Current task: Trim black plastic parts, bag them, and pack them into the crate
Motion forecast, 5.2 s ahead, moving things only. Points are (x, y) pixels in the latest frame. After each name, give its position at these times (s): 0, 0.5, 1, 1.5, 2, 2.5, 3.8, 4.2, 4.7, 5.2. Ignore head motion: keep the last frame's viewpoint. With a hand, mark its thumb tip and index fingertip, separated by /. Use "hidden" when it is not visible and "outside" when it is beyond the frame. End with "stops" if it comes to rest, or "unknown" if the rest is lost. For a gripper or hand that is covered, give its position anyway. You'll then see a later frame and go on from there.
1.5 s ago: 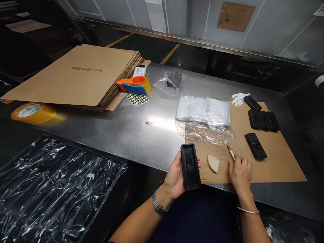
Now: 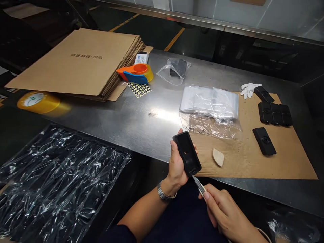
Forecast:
black plastic housing: (187, 154) (187, 154) (184, 154) (180, 154) (182, 156) (183, 156) (175, 154) (181, 155) stops
cream utility knife: (201, 189) (202, 190) (202, 188) (203, 185) (200, 187) (202, 187) (201, 180) (218, 172) (212, 179) (210, 179)
left hand: (172, 140)/(181, 131) (173, 142)/(179, 131) (168, 143)/(174, 131) (160, 146)/(169, 131) (164, 150)/(173, 131) (165, 155)/(170, 132) (154, 155)/(157, 136) (164, 141)/(173, 131) (165, 141)/(174, 131) (167, 143)/(174, 132)
right hand: (203, 192)/(200, 205) (202, 192)/(200, 204) (203, 192)/(198, 202) (205, 190)/(207, 203) (203, 193)/(203, 208) (202, 193)/(202, 206) (212, 193)/(201, 175) (221, 180)/(213, 165) (214, 187)/(209, 171) (214, 186)/(209, 172)

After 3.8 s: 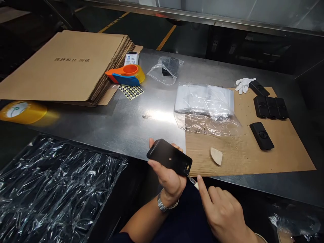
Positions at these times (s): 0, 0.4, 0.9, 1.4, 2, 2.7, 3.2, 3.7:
black plastic housing: (170, 157) (177, 157) (178, 157) (179, 158) (181, 159) (185, 158) (200, 169) (204, 186)
cream utility knife: (196, 185) (214, 174) (207, 182) (206, 181) (210, 181) (211, 185) (204, 183) (219, 163)
left hand: (146, 160)/(149, 140) (158, 144)/(167, 133) (158, 145)/(168, 132) (160, 146)/(168, 134) (165, 145)/(172, 133) (173, 143)/(183, 135) (195, 150)/(208, 164) (203, 161)/(215, 177)
right hand: (211, 194)/(198, 176) (219, 180)/(211, 165) (212, 188)/(207, 172) (213, 187)/(207, 172) (214, 186)/(208, 175) (206, 192)/(205, 200) (196, 188)/(206, 191) (207, 169)/(207, 166)

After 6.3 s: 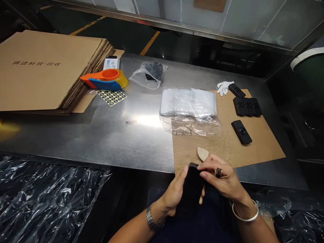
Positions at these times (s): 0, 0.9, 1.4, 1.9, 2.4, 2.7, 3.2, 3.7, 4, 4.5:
black plastic housing: (192, 190) (192, 180) (186, 171) (191, 178) (191, 179) (193, 181) (193, 181) (191, 178) (193, 168) (191, 175)
cream utility knife: (218, 173) (225, 174) (216, 177) (197, 170) (199, 166) (199, 170) (200, 170) (206, 168) (221, 175) (214, 153)
left hand: (187, 165)/(204, 187) (187, 161)/(200, 164) (183, 162)/(183, 152) (189, 170)/(188, 159) (189, 173)/(191, 160) (191, 174)/(191, 162) (192, 174)/(193, 163) (188, 170)/(188, 158) (179, 158)/(179, 154) (176, 168)/(182, 169)
right hand: (202, 174)/(197, 170) (209, 176)/(206, 170) (221, 183)/(203, 164) (201, 175)/(195, 171) (203, 170)/(196, 167) (203, 176)/(196, 165) (202, 174)/(197, 164) (203, 175)/(197, 165) (204, 176)/(199, 167) (203, 152)/(199, 162)

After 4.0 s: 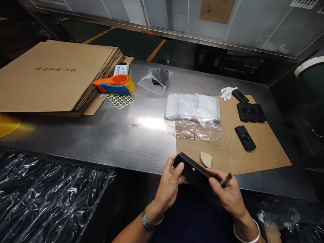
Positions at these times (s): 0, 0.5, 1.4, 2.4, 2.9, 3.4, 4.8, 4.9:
black plastic housing: (196, 173) (195, 179) (183, 154) (189, 159) stops
cream utility knife: (226, 181) (219, 158) (220, 151) (234, 159) stops
small clear plastic bag: hidden hidden hidden hidden (211, 123) (205, 142) (194, 168) (192, 173)
left hand: (183, 163)/(183, 159) (180, 172)/(186, 174) (184, 165)/(183, 157) (203, 119)/(206, 120) (203, 101)/(204, 102) (195, 136)/(196, 135) (187, 155)/(195, 157) (191, 163)/(199, 168)
right hand: (207, 181)/(203, 172) (207, 157)/(202, 167) (219, 151)/(221, 148) (201, 120)/(203, 118) (210, 130)/(208, 133) (211, 148)/(206, 141) (211, 152)/(208, 140) (204, 158)/(198, 145)

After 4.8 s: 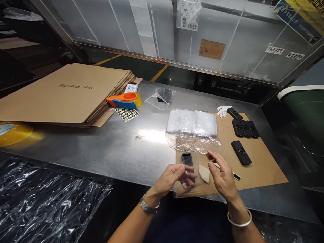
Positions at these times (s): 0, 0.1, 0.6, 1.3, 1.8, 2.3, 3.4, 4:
black plastic housing: (187, 165) (187, 165) (187, 165) (187, 165) (187, 169) (188, 186) (173, 171) outside
small clear plastic bag: (192, 180) (191, 184) (186, 176) (183, 159) (171, 152) (174, 154) (177, 168) (113, 206)
left hand: (186, 167)/(194, 169) (190, 174)/(197, 180) (175, 158)/(181, 164) (182, 165)/(180, 158) (174, 161)/(177, 155) (180, 162)/(184, 161) (175, 173)/(179, 166) (114, 193)/(136, 187)
right hand: (208, 164)/(206, 153) (202, 169)/(196, 158) (192, 170)/(198, 177) (190, 164)/(190, 170) (193, 176)/(195, 179) (196, 187)/(191, 189) (187, 166)/(187, 170) (117, 194)/(124, 194)

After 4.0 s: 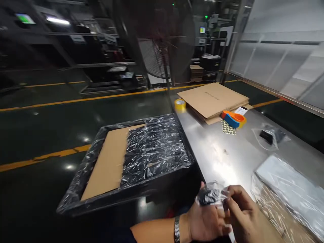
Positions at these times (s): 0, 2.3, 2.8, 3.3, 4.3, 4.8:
right hand: (226, 196)/(227, 200) (228, 229)/(224, 215) outside outside outside outside

